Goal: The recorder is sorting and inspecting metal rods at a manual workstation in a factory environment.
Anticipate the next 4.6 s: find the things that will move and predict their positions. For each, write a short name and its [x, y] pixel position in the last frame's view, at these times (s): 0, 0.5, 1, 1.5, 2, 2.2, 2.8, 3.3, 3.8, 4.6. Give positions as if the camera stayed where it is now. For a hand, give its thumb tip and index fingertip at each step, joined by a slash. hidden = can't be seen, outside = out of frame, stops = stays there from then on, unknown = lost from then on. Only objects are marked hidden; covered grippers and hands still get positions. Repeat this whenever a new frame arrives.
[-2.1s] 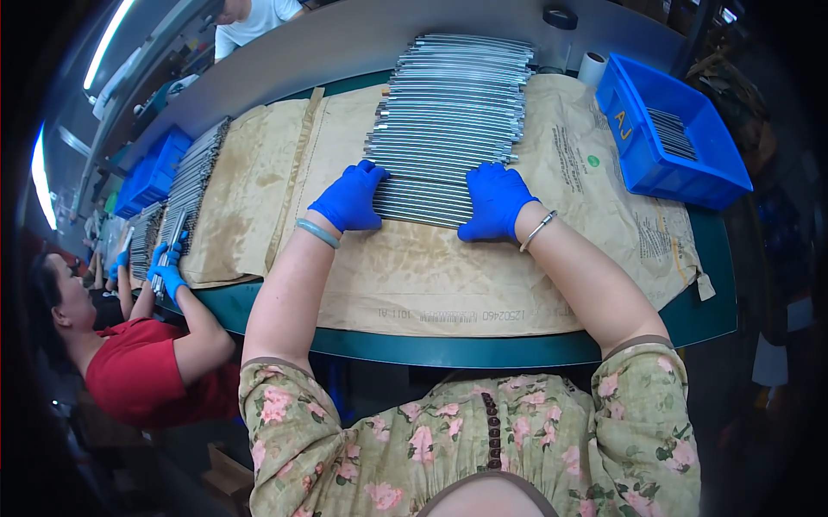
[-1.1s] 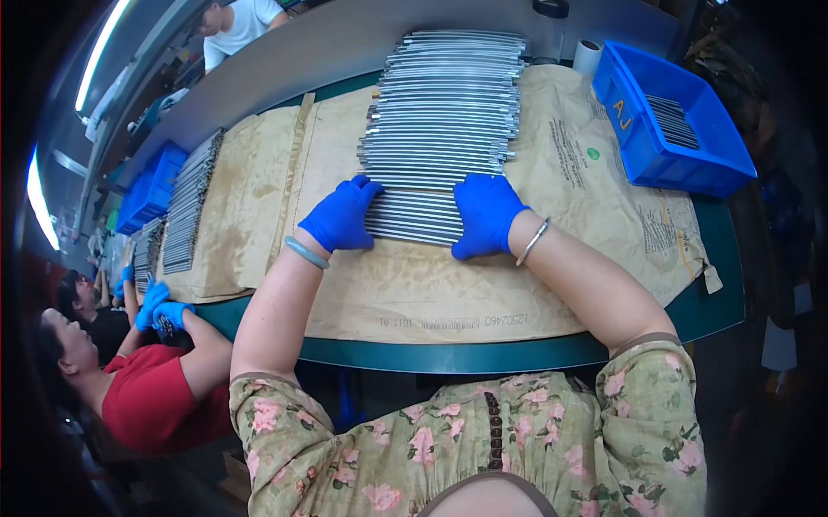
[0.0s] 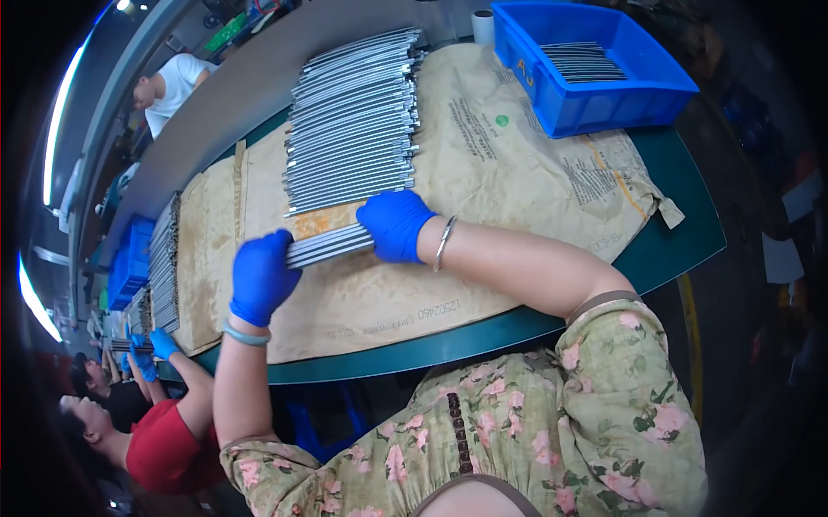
bundle of metal rods: [330, 243] [405, 114] [531, 139] [469, 140] [464, 143] [464, 151] [384, 141] [372, 161] [345, 146] [579, 81]
single metal rod: hidden hidden hidden hidden hidden hidden hidden [330, 64] [421, 39] hidden
left hand: [291, 256]/[289, 245] [421, 160]/[442, 135] [591, 179]/[589, 99] [526, 160]/[516, 113] [507, 159]/[490, 103] [490, 157]/[469, 104] [429, 146]/[425, 96] [414, 170]/[414, 136] [382, 137]/[382, 62] [587, 147]/[580, 123]
right hand: [381, 234]/[376, 223] [420, 184]/[410, 153] [475, 211]/[455, 147] [443, 228]/[420, 184] [428, 219]/[416, 180] [422, 214]/[411, 180] [489, 94]/[464, 62] [339, 70]/[321, 49] [662, 41]/[644, 30] [631, 97]/[607, 34]

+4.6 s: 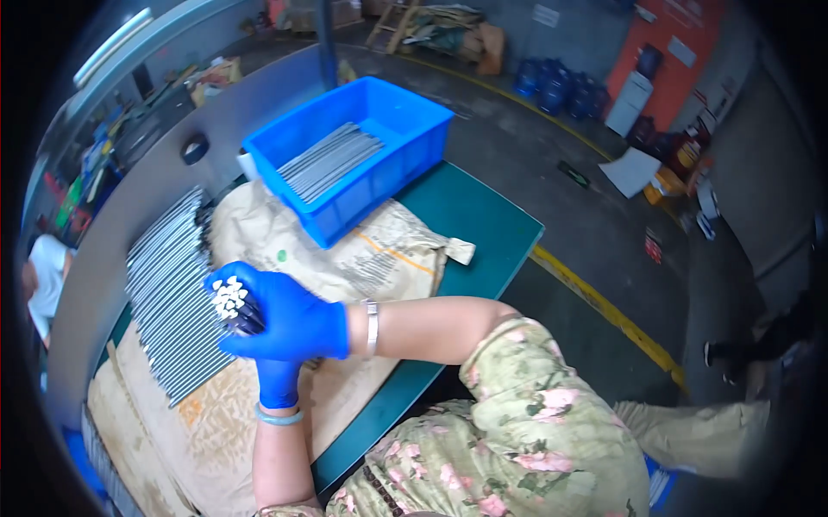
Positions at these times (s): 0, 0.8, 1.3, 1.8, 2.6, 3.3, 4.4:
bundle of metal rods: [238, 309] [234, 326] [183, 436] [187, 452] [188, 444] [191, 442] [222, 418]
left hand: [291, 325]/[281, 306] [292, 318]/[274, 294] [185, 454]/[159, 406] [179, 458]/[157, 427] [183, 452]/[158, 417] [192, 457]/[164, 421] [241, 469]/[243, 441]
right hand: [237, 340]/[217, 285] [205, 359]/[201, 345] [215, 455]/[203, 434] [220, 457]/[188, 424] [233, 467]/[193, 423] [226, 451]/[191, 410] [205, 388]/[199, 388]

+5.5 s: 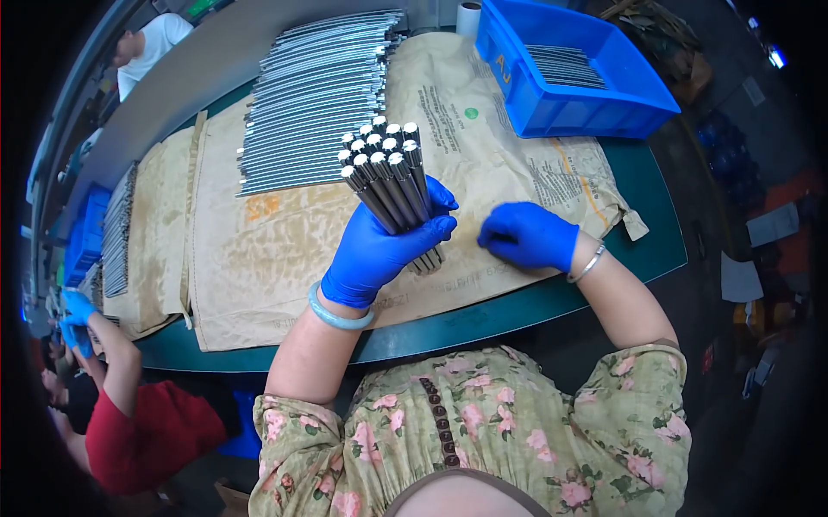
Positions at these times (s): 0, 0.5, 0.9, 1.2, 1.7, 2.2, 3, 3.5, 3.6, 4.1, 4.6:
bundle of metal rods: [393, 194] [387, 184] [396, 209] [417, 187] [408, 180] [350, 214] [315, 287] [355, 212] [365, 183] [376, 136] [375, 139]
left hand: [450, 227]/[446, 202] [442, 214]/[438, 196] [453, 241]/[446, 214] [472, 216]/[464, 196] [462, 209]/[454, 189] [445, 282]/[434, 236] [418, 343]/[381, 198] [366, 150]/[380, 143] [372, 138]/[389, 131] [382, 119]/[391, 116] [377, 121]/[384, 116]
right hand: [494, 251]/[487, 239] [603, 311]/[603, 305] [598, 258]/[597, 251] [596, 283]/[589, 270] [594, 257]/[585, 237] [242, 369]/[203, 274] [227, 400]/[180, 325] [345, 124]/[342, 143] [356, 115]/[358, 136] [375, 100]/[373, 112] [376, 111]/[369, 116]

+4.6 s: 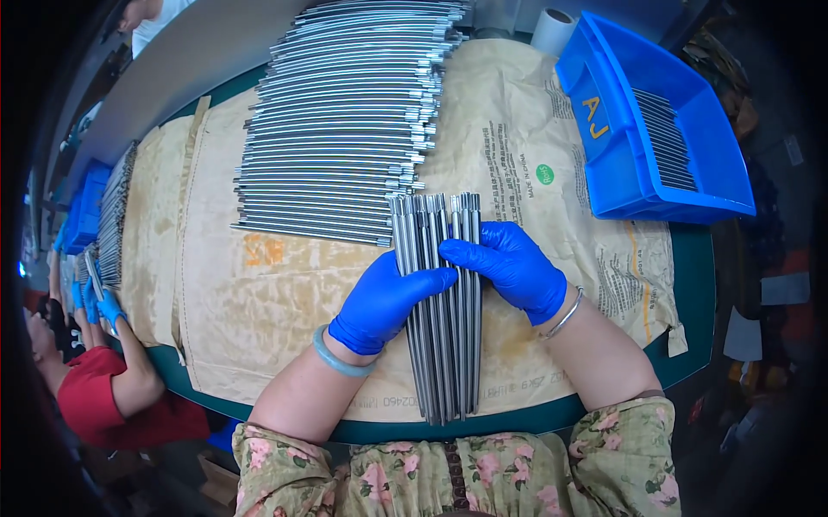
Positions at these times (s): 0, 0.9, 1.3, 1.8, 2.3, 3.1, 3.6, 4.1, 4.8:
bundle of metal rods: [440, 304] [444, 302] [447, 298] [449, 294] [453, 293] [460, 288] [447, 297] stops
right hand: [446, 251]/[432, 245] [454, 249]/[438, 241] [463, 242]/[444, 239] [456, 243]/[441, 240] [457, 243]/[442, 236] [460, 238]/[447, 231] [456, 239]/[441, 233] [448, 246]/[437, 234] [450, 245]/[438, 236]

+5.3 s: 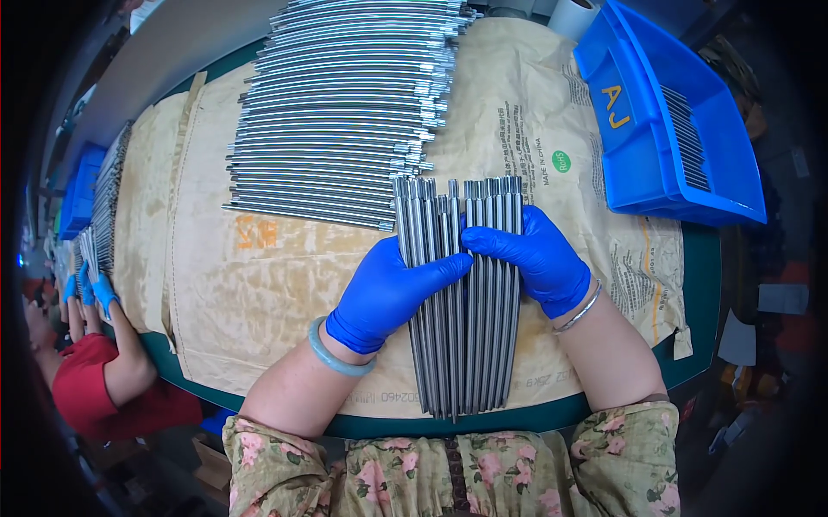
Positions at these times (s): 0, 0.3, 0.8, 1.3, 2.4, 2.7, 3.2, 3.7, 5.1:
bundle of metal rods: [461, 295] [462, 297] [460, 293] [462, 300] [471, 300] [469, 304] [471, 307] [472, 307] [493, 290]
right hand: [471, 238]/[457, 216] [483, 232]/[464, 221] [484, 209]/[471, 223] [491, 212]/[474, 224] [491, 221]/[469, 209] [493, 220]/[468, 207] [482, 232]/[467, 218] [476, 232]/[462, 216] [507, 191]/[496, 200]

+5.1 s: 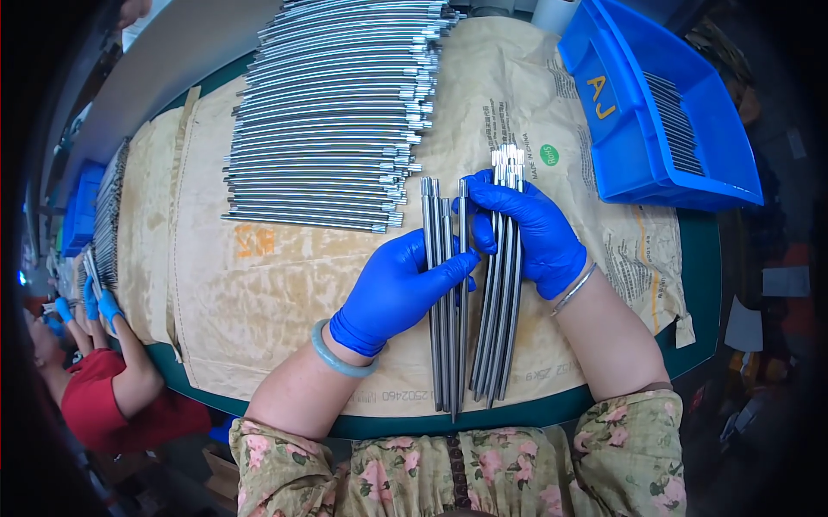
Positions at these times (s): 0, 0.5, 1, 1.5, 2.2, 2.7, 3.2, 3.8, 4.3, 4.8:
bundle of metal rods: [472, 284] [479, 280] [480, 277] [480, 277] [480, 281] [477, 285] [480, 297] [473, 303] [481, 292] [487, 288]
left hand: [465, 265]/[469, 246] [475, 261]/[477, 238] [476, 261]/[478, 237] [474, 263]/[477, 241] [478, 266]/[480, 241] [469, 262]/[481, 242] [460, 265]/[480, 248] [465, 286]/[466, 255] [475, 283]/[474, 246] [481, 281]/[480, 242]
right hand: [480, 188]/[470, 197] [482, 184]/[474, 190] [484, 182]/[478, 187] [487, 179]/[478, 185] [482, 185]/[473, 187] [480, 194]/[467, 188] [481, 200]/[462, 189] [474, 214]/[449, 194] [478, 197]/[460, 193] [486, 194]/[467, 193]

